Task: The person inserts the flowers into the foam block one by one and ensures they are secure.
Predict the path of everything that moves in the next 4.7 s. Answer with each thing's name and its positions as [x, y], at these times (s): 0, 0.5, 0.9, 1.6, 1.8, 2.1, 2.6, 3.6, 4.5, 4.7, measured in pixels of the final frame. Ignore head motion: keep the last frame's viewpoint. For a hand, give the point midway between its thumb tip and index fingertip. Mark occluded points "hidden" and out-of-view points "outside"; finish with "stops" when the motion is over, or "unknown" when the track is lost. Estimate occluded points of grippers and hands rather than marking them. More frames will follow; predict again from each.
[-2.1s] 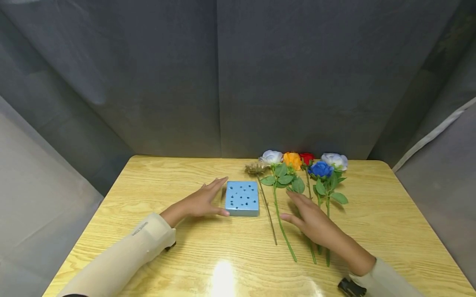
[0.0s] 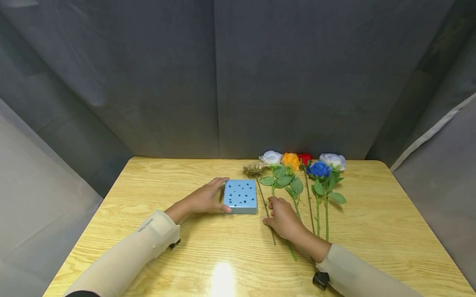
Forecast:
cream daisy with brown stem: [264, 200] [264, 200] [264, 200] [264, 189] [263, 184] [262, 176] [256, 168] [244, 144] [233, 145] [233, 146]
right hand: [272, 207] [272, 207] [272, 208] [273, 201] [271, 198] [270, 193] [263, 185] [246, 166] [238, 167] [237, 167]

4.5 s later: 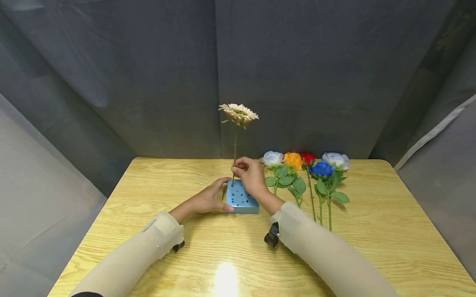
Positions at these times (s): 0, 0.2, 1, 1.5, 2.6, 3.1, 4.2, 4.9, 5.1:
right hand: [240, 167] [240, 167] [238, 175] [238, 174] [246, 174] [251, 178] [268, 185] [280, 196] [281, 198]

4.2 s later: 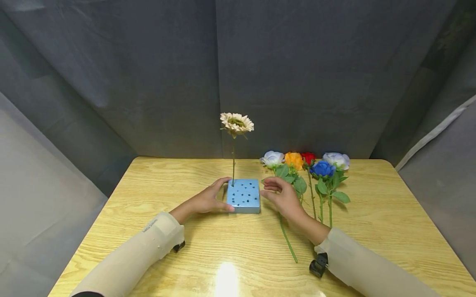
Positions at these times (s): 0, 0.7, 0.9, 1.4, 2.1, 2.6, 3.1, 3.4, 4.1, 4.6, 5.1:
white rose with green stem: [280, 216] [280, 216] [280, 216] [280, 216] [280, 216] [280, 216] [280, 216] [280, 216] [278, 205] [278, 203] [280, 201]
right hand: [269, 185] [280, 196] [282, 198] [285, 206] [284, 213] stops

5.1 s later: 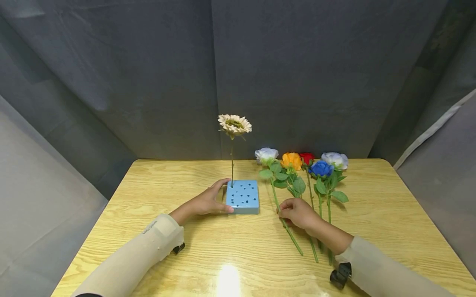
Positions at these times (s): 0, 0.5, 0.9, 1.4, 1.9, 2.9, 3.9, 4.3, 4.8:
white rose with green stem: [276, 200] [274, 200] [275, 195] [274, 185] [272, 174] [267, 148] [258, 128] stops
right hand: [284, 212] [282, 212] [282, 211] [281, 204] [279, 198] [270, 175] [256, 159] [252, 156] [251, 157]

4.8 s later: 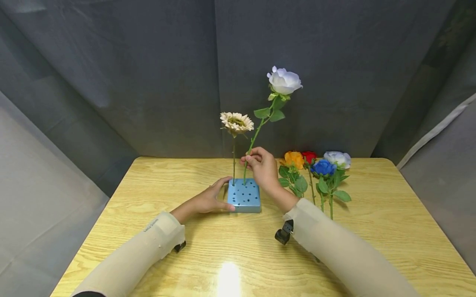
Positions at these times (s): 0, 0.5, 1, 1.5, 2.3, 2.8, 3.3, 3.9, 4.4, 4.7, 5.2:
right hand: [253, 156] [251, 161] [251, 165] [250, 167] [249, 169] [249, 169] [252, 169] [260, 171] [268, 174] [273, 176] [280, 180]

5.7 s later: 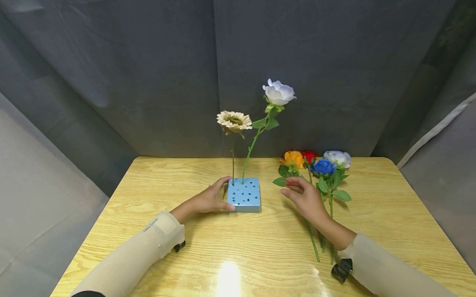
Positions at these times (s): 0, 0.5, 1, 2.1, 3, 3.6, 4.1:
orange rose with green stem: [306, 221] [306, 221] [306, 221] [306, 221] [297, 204] [296, 201] [294, 197]
right hand: [289, 183] [298, 190] [304, 197] [305, 209] [305, 210] [304, 207] [303, 206]

